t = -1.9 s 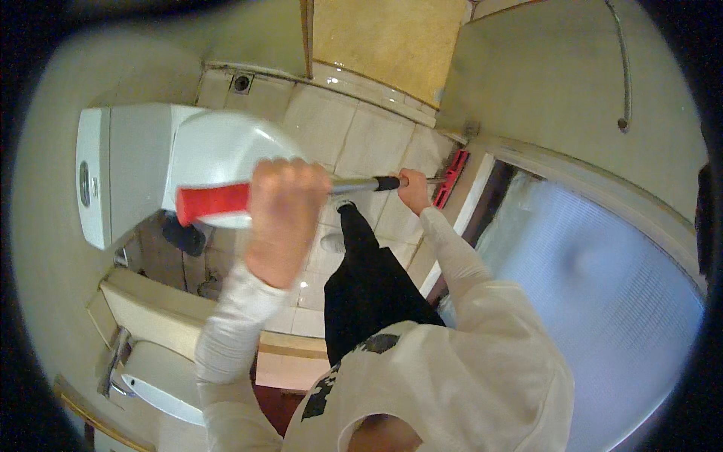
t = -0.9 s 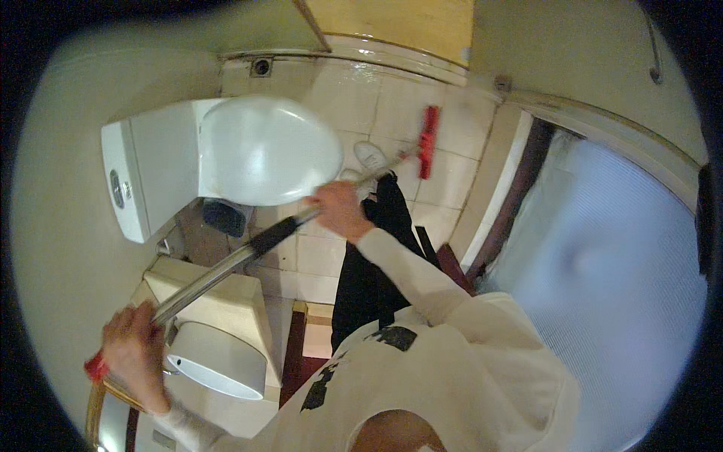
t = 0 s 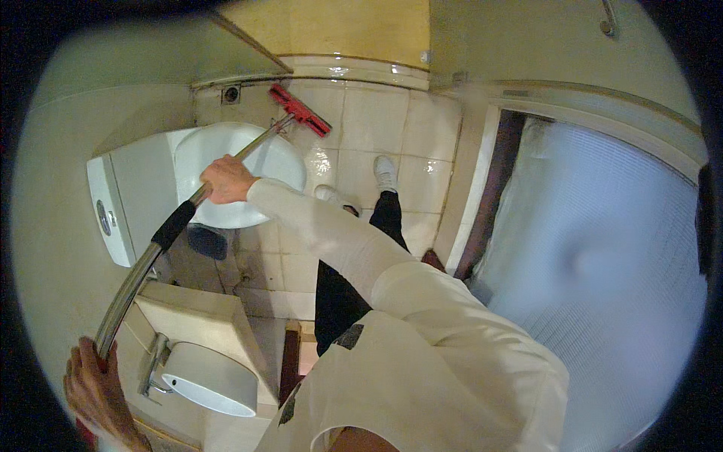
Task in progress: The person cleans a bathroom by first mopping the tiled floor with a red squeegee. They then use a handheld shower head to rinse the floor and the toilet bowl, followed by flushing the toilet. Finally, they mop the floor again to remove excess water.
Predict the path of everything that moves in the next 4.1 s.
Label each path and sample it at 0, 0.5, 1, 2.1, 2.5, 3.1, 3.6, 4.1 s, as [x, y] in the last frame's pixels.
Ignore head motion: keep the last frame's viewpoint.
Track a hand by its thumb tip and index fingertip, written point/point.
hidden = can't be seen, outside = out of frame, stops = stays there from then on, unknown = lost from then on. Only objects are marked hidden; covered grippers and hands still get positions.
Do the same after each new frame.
red squeegee mop with metal pole: [199, 197] [365, 204] [303, 211] [282, 322] [290, 324] outside [286, 233] [435, 267]
left hand: [98, 360]/[82, 345] [260, 309]/[253, 296] [207, 335]/[192, 308] outside [217, 373]/[194, 363] [167, 48]/[161, 36] [264, 399]/[212, 378] [524, 372]/[518, 376]
right hand: [212, 194]/[215, 190] [376, 182]/[380, 177] [334, 185]/[340, 180] [310, 272]/[317, 258] [306, 271]/[305, 267] [302, 109]/[299, 104] [292, 170]/[296, 171] [394, 232]/[406, 240]

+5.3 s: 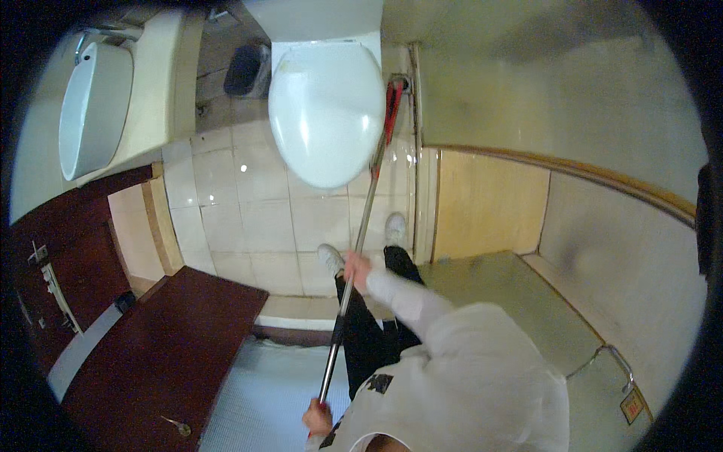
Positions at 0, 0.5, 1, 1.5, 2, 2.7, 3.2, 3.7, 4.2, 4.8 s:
red squeegee mop with metal pole: [345, 303] [351, 323] [364, 283] [345, 315] [339, 349] [375, 298] [401, 297] [406, 295] [334, 326] [186, 290]
left hand: [325, 404]/[320, 403] [321, 426]/[315, 423] [339, 384]/[332, 384] [314, 416]/[304, 411] [263, 434]/[249, 431] [287, 401]/[274, 392] [351, 379]/[334, 373] [341, 380]/[321, 376] [313, 360]/[308, 345] [137, 360]/[137, 351]
right hand: [348, 248]/[352, 257] [352, 277]/[359, 286] [369, 223]/[371, 228] [353, 258]/[355, 264] [367, 288]/[366, 298] [400, 257]/[391, 264] [450, 223]/[444, 228] [462, 234]/[455, 242] [470, 252]/[465, 255] [398, 242]/[402, 245]

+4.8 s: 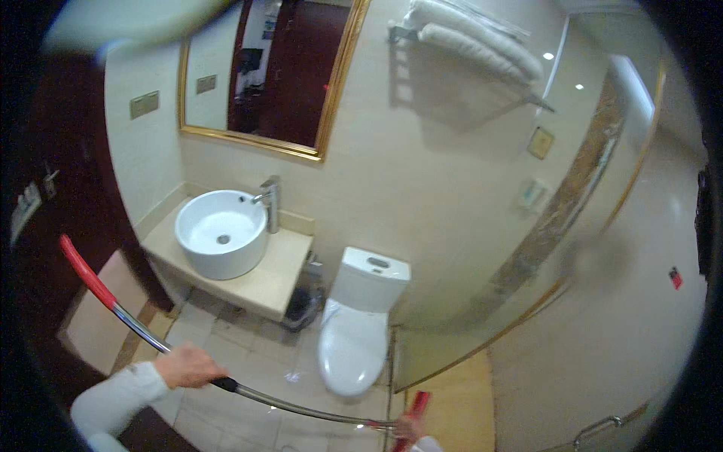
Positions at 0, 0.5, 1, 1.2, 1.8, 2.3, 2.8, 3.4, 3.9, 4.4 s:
red squeegee mop with metal pole: [243, 390] [126, 328] [49, 272] [40, 265] [35, 244] [39, 222] [50, 187] [84, 167] [97, 166] [131, 159]
left hand: [207, 381]/[218, 375] [135, 320]/[128, 325] [37, 250]/[36, 255] [34, 248]/[33, 250] [28, 246]/[29, 246] [35, 227]/[36, 228] [47, 198]/[48, 198] [81, 178]/[80, 179] [94, 186]/[96, 183] [139, 172]/[141, 172]
right hand: [394, 423]/[397, 426] [345, 400]/[345, 404] [337, 396]/[339, 401] [266, 354]/[267, 360] [207, 340]/[213, 343] [129, 284]/[133, 287] [124, 267]/[128, 270] [138, 285]/[139, 287] [150, 205]/[151, 209] [193, 132]/[200, 127]

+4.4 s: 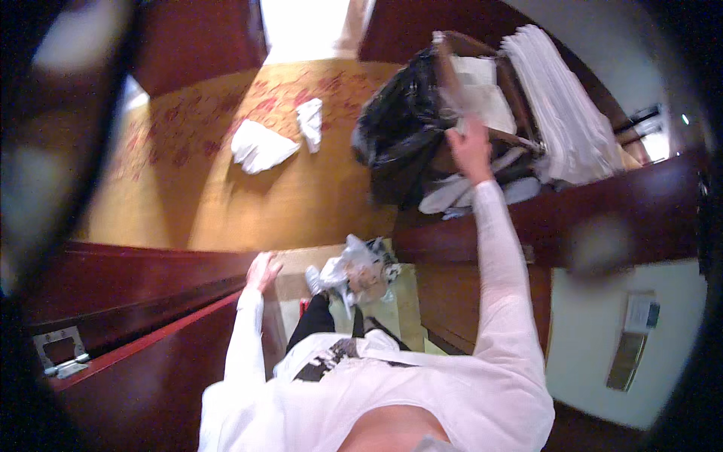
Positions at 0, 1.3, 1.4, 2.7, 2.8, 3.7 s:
white towel: [486, 102] [486, 102] [486, 102] [474, 95] [483, 70] [415, 67]
left hand: [280, 266]/[275, 255] [342, 90]/[348, 84] [357, 80]/[365, 75] [436, 39]/[446, 39] [432, 40]/[441, 43] [444, 8]/[466, 35]
right hand: [451, 135]/[466, 118] [449, 115]/[472, 113] [449, 114]/[472, 113] [486, 100]/[496, 100] [504, 73]/[516, 74] [501, 139]/[501, 137]

